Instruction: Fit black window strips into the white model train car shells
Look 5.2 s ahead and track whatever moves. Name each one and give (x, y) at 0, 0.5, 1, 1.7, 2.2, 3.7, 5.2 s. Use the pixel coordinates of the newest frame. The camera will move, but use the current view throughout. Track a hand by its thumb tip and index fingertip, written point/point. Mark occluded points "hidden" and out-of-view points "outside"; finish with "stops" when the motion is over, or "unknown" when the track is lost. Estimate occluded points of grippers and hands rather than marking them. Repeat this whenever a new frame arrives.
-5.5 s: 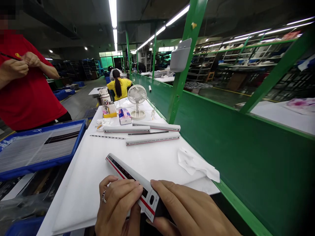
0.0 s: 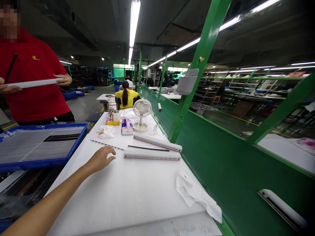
dark glossy window strip: (149, 149) (149, 149) (149, 146) (128, 173) (118, 199) (106, 148) hidden
left hand: (116, 155)/(116, 155) (129, 156)/(134, 147) (119, 150)/(122, 151) (109, 158)/(115, 168) (99, 180)/(103, 189) (66, 140)/(68, 146) (94, 146)/(100, 140)

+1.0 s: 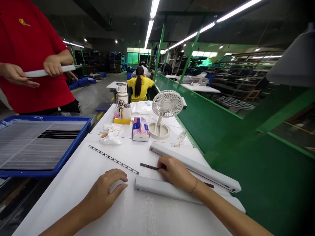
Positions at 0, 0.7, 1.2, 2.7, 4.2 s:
dark glossy window strip: (176, 175) outside hidden (96, 200) hidden
left hand: (125, 183)/(129, 183) outside outside (6, 182)/(19, 188) (87, 163)/(97, 153)

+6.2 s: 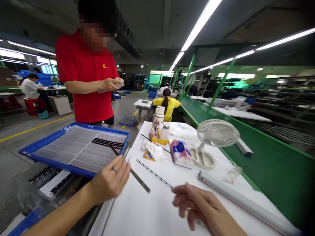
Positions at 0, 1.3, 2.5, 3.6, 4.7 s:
dark glossy window strip: (130, 169) outside outside outside outside
left hand: (121, 172)/(129, 164) outside outside outside outside

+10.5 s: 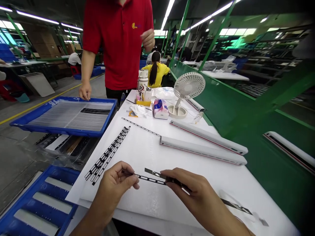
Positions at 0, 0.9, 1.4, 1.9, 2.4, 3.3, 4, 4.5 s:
dark glossy window strip: (197, 190) (171, 174) (178, 156) (241, 191) (215, 186) (164, 177) (161, 178) (164, 186)
black slotted window frame strip: (165, 183) (163, 172) (168, 126) (139, 158) (164, 178) (161, 177) (158, 175) (160, 183)
left hand: (138, 174)/(136, 175) (130, 158)/(132, 155) (166, 177)/(163, 172) (115, 172)/(115, 170) (124, 163)/(121, 161) (126, 161)/(131, 161) (129, 163)/(133, 164) (133, 173)/(137, 171)
right hand: (170, 180)/(161, 175) (162, 172)/(153, 164) (169, 121)/(170, 114) (222, 157)/(215, 150) (190, 171)/(182, 158) (149, 172)/(139, 165) (152, 176)/(143, 167) (153, 181)/(147, 184)

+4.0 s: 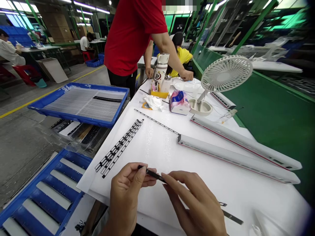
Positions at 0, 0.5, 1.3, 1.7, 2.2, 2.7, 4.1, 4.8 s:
dark glossy window strip: (188, 193) (196, 208) (212, 227) (215, 230) (215, 233) (219, 232) (204, 226) (187, 216)
black slotted window frame strip: (183, 187) (191, 202) (206, 219) (213, 228) (215, 235) outside (200, 222) (187, 215)
left hand: (145, 166)/(148, 166) (152, 182)/(156, 179) (157, 195)/(165, 194) (160, 200)/(160, 199) (153, 202)/(156, 208) (156, 210)/(162, 214) (167, 206)/(167, 205) (170, 208)/(168, 207)
right hand: (172, 185)/(162, 174) (178, 196)/(171, 198) (189, 210)/(182, 214) (195, 221)/(184, 216) (189, 220)/(181, 218) (181, 218)/(173, 222) (187, 214)/(179, 218) (186, 212)/(181, 214)

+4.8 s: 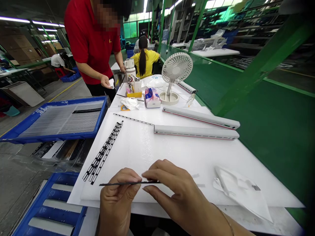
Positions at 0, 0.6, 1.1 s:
dark glossy window strip: (150, 183) (148, 185) (144, 189)
black slotted window frame strip: (150, 182) (147, 184) (143, 188)
right hand: (150, 181)/(145, 183) (152, 183)/(147, 189) (152, 184)/(148, 194)

